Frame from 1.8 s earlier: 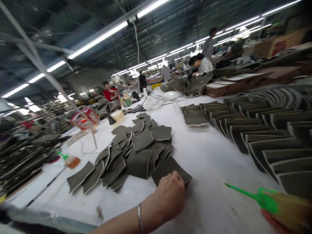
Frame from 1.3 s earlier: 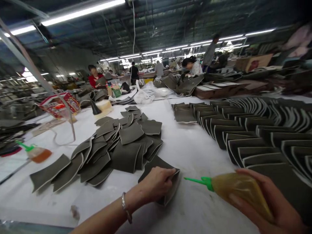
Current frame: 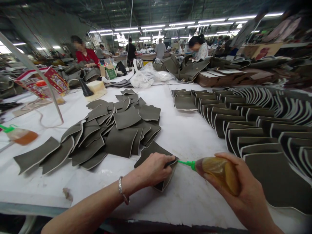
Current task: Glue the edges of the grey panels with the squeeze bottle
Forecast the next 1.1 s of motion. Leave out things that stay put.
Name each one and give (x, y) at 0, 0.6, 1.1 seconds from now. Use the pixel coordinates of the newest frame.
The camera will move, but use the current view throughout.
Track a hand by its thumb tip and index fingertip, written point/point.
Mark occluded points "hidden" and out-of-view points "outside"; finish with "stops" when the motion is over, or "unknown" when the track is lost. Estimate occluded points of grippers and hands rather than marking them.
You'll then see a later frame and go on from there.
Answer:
amber squeeze bottle with green nozzle: (218, 173) (219, 175) (214, 193)
right hand: (209, 172)/(216, 158) (213, 176)/(218, 163) (212, 187)/(214, 173)

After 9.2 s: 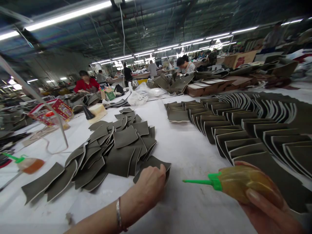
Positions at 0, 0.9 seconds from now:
amber squeeze bottle with green nozzle: (246, 185) (204, 175)
grey panel with white edges: (153, 172) (158, 175)
left hand: (158, 179)/(163, 171) (167, 177)/(173, 174)
right hand: (242, 189)/(241, 167) (196, 177)/(202, 160)

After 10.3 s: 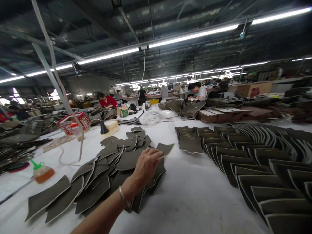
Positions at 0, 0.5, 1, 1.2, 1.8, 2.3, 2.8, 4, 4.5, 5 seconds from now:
grey panel with white edges: (162, 150) (171, 222) (165, 213) (164, 214) (164, 212) (163, 212) (163, 213) (163, 216) stops
left hand: (160, 159)/(166, 159) (165, 230)/(172, 214) outside/(181, 219) outside/(181, 224) (173, 229)/(181, 231) (173, 229)/(181, 226) (173, 229)/(179, 227) (174, 231)/(181, 218) stops

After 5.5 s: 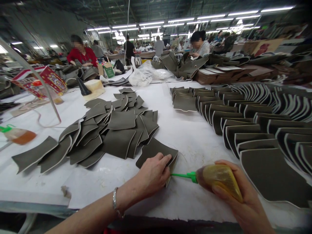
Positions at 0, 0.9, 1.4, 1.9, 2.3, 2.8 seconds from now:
amber squeeze bottle with green nozzle: (218, 180) (218, 187) (219, 178) (220, 171) (227, 170) (222, 175)
right hand: (213, 178)/(218, 165) (214, 189)/(217, 175) unknown

